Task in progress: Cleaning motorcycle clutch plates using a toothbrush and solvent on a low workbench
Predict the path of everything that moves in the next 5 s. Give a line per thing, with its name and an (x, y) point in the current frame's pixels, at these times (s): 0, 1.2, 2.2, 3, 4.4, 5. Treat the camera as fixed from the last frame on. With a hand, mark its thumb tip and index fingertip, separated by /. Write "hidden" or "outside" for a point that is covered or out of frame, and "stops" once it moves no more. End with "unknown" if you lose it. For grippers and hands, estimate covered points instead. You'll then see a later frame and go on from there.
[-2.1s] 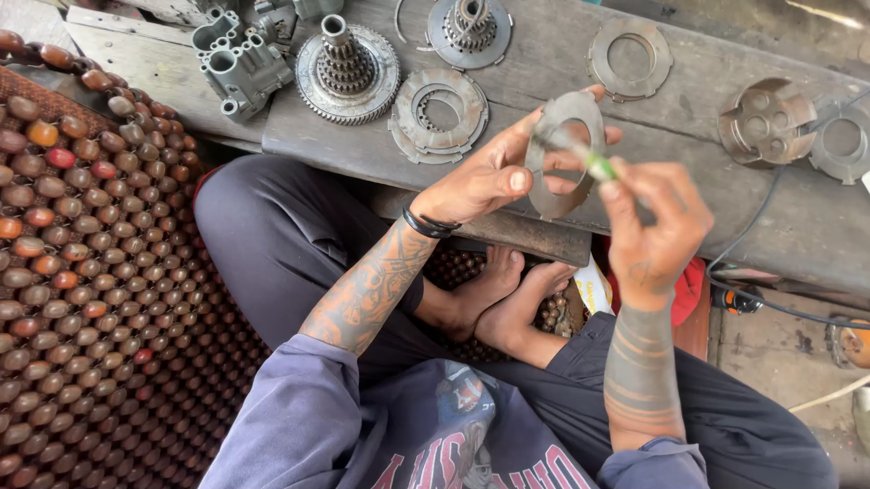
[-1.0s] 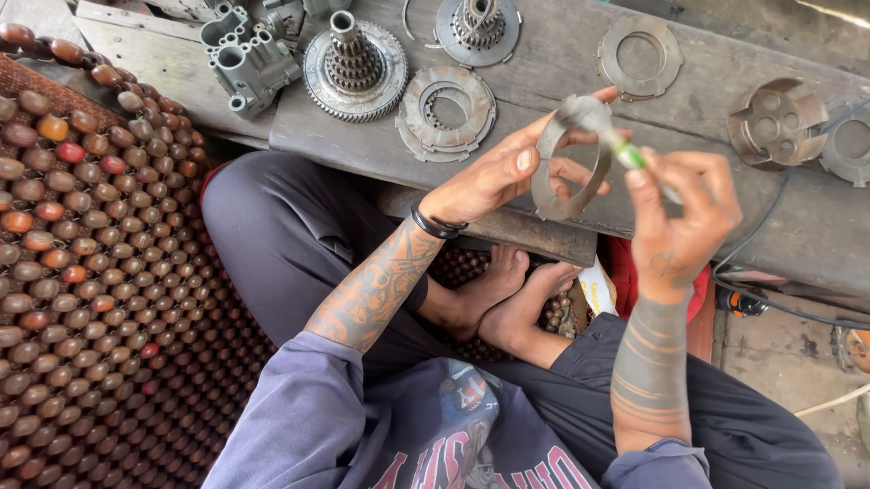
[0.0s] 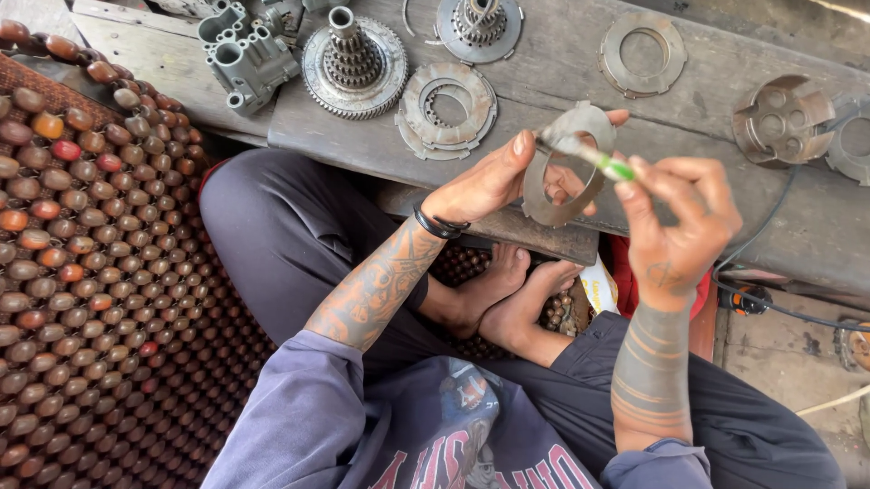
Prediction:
steel clutch plate ring: (568, 163) (556, 167) (554, 166) (557, 172) (558, 183) (557, 185)
green and white toothbrush: (616, 168) (632, 155) (607, 161) (575, 184) (599, 180) (607, 182)
left hand: (526, 144)/(610, 130) (503, 111)/(603, 151) (507, 98)/(611, 146) (546, 117)/(609, 168) (541, 115)/(600, 193) (541, 116)/(601, 183)
right hand: (618, 180)/(633, 161) (633, 166)/(649, 155) (614, 170)/(627, 163) (585, 189)/(597, 179) (606, 192)/(620, 173) (615, 194)/(631, 176)

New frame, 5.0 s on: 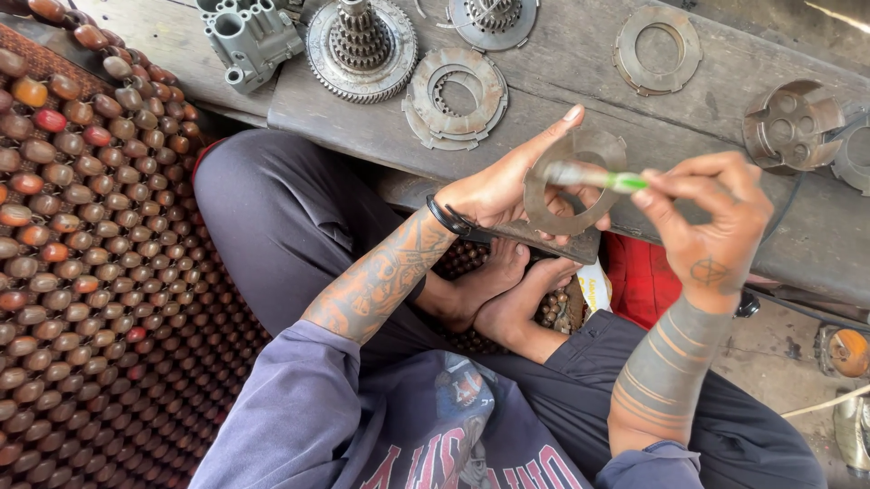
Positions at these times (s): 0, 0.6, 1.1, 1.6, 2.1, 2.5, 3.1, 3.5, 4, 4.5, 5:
steel clutch plate ring: (575, 182) (574, 185) (579, 189) (579, 192) (578, 197) (579, 198) (578, 185) (563, 143) (544, 108) (550, 100) (550, 102)
green and white toothbrush: (624, 182) (600, 211) (617, 196) (666, 164) (633, 192) (667, 171) (635, 181) (622, 194) (633, 189) (628, 185) (681, 171)
left hand: (565, 109)/(618, 182) (569, 115)/(626, 195) (578, 118)/(624, 192) (577, 120)/(630, 202) (576, 127)/(627, 203) (579, 124)/(631, 210) (564, 111)/(619, 182) (510, 78)/(626, 108) (482, 82)/(571, 65) stops
right hand: (631, 195)/(649, 177) (615, 223)/(622, 199) (626, 202)/(641, 190) (667, 172)/(694, 162) (643, 200)/(661, 185) (670, 180)/(692, 167) (639, 192)/(655, 177) (634, 206)/(647, 190) (642, 201)/(658, 191) (639, 195)/(656, 182) (680, 182)/(705, 173)

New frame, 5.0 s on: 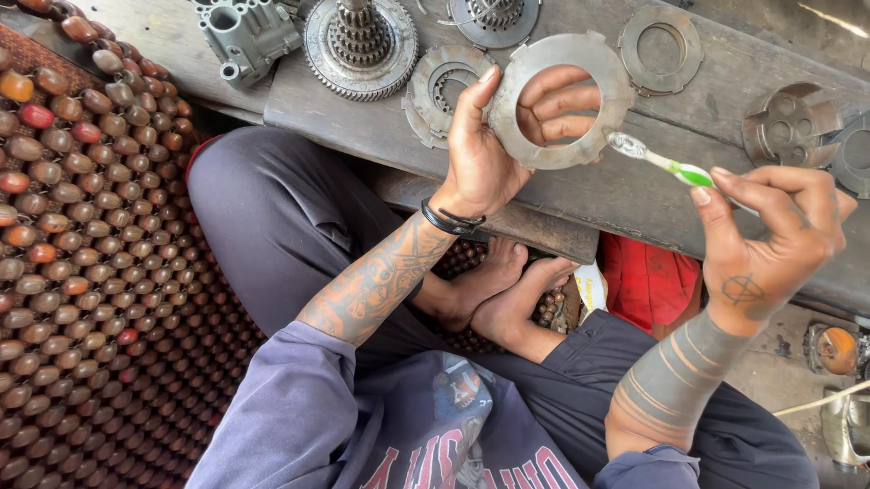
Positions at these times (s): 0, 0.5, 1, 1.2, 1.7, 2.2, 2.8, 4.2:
steel clutch plate ring: (560, 102) (569, 113) (578, 126) (577, 129) (570, 127) (567, 129) (586, 160) (599, 171)
green and white toothbrush: (689, 174) (691, 172) (704, 174) (679, 188) (738, 180) (697, 192) (708, 188) (652, 162)
left hand: (488, 74)/(584, 71) (505, 77)/(593, 82) (516, 94)/(603, 94) (521, 89)/(603, 100) (511, 86)/(600, 95) (511, 78)/(593, 105) (535, 88)/(617, 149) (564, 103)/(640, 125)
right hand: (688, 185)/(714, 176) (694, 182)/(719, 171) (709, 184)/(733, 179) (686, 199)/(707, 190) (746, 194)/(772, 185) (700, 199)/(725, 192) (717, 196)/(743, 184) (654, 173)/(670, 167)

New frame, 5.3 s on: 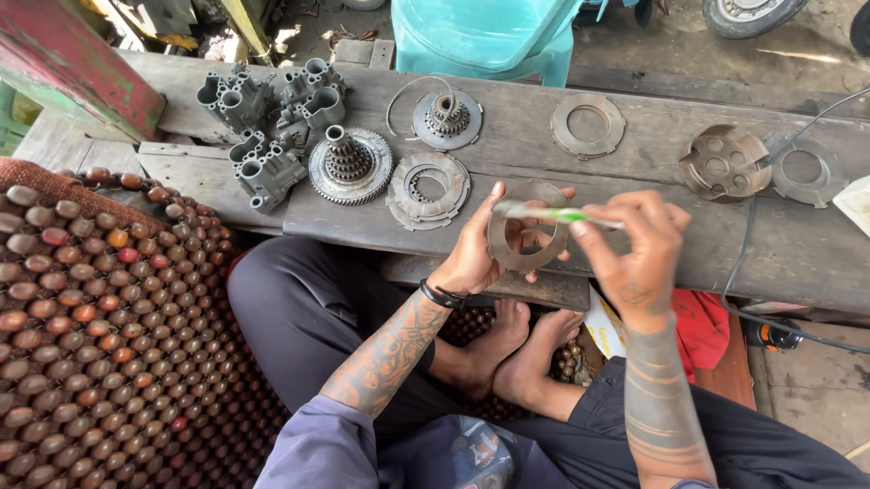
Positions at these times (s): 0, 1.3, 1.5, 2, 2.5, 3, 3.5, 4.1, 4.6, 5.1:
green and white toothbrush: (567, 215) (546, 234) (597, 210) (552, 235) (595, 211) (588, 217) (566, 227) (571, 228) (574, 227) (563, 234)
left hand: (486, 183)/(548, 206) (493, 185)/(554, 214) (490, 184)/(562, 205) (501, 185)/(565, 206) (497, 187)/(566, 213) (498, 188)/(565, 200) (499, 191)/(558, 214) (505, 195)/(570, 212) (511, 198)/(574, 211) (514, 199)/(571, 227)
right hand: (570, 221)/(585, 216) (547, 237)/(563, 229) (602, 222)/(614, 212) (559, 242)/(570, 233) (604, 220)/(614, 215) (596, 224)/(609, 220) (573, 233)/(584, 228) (574, 235)/(589, 227) (578, 234)/(591, 225) (571, 236)/(581, 229)

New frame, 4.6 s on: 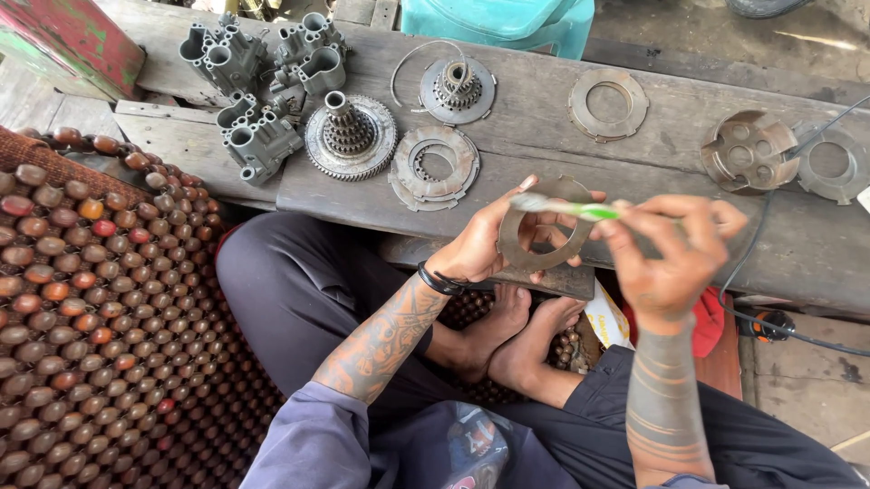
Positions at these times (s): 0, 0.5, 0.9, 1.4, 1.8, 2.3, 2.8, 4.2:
steel clutch plate ring: (546, 225) (546, 227) (545, 226) (544, 226) (544, 228) (548, 229) (546, 226) (498, 185)
green and white toothbrush: (593, 212) (579, 219) (574, 222) (581, 229) (603, 209) (599, 220) (589, 230) (615, 218)
left hand: (526, 177)/(593, 194) (529, 179)/(588, 212) (527, 177)/(592, 198) (526, 177)/(587, 203) (528, 178)/(586, 211) (529, 179)/(575, 213) (527, 179)/(579, 211) (445, 162)/(531, 133)
right hand: (597, 220)/(612, 211) (588, 222)/(600, 214) (581, 227)/(594, 217) (585, 236)/(598, 224) (609, 217)/(624, 210) (604, 226)/(620, 218) (596, 239)/(612, 227) (620, 227)/(637, 218)

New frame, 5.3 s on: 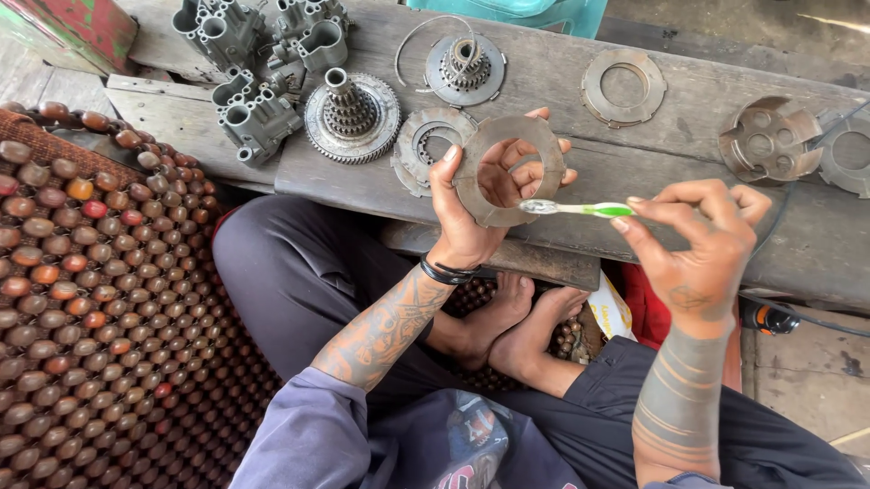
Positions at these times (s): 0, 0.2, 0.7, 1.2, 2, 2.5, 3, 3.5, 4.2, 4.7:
steel clutch plate ring: (510, 171) (510, 171) (517, 171) (518, 173) (535, 189) (548, 208) (557, 223) (559, 223) (550, 225) (542, 219)
green and white toothbrush: (608, 209) (576, 221) (641, 198) (609, 208) (672, 211) (670, 211) (652, 205) (626, 210) (593, 208) (645, 188)
left hand: (454, 153)/(542, 115) (451, 150)/(540, 115) (462, 146)/(539, 138) (463, 142)/(534, 150) (489, 145)/(566, 168) (510, 156)/(574, 191) (525, 169)/(596, 210) (532, 168)/(591, 208) (521, 162)/(569, 209) (509, 154)/(576, 207)
right hand: (617, 217)/(632, 209) (585, 230)/(594, 218) (650, 210)/(664, 203) (614, 218)/(630, 209) (676, 218)/(700, 209) (675, 223)/(697, 211) (657, 214)/(682, 204) (630, 219)/(649, 212) (604, 216)/(623, 206) (654, 202)/(673, 191)

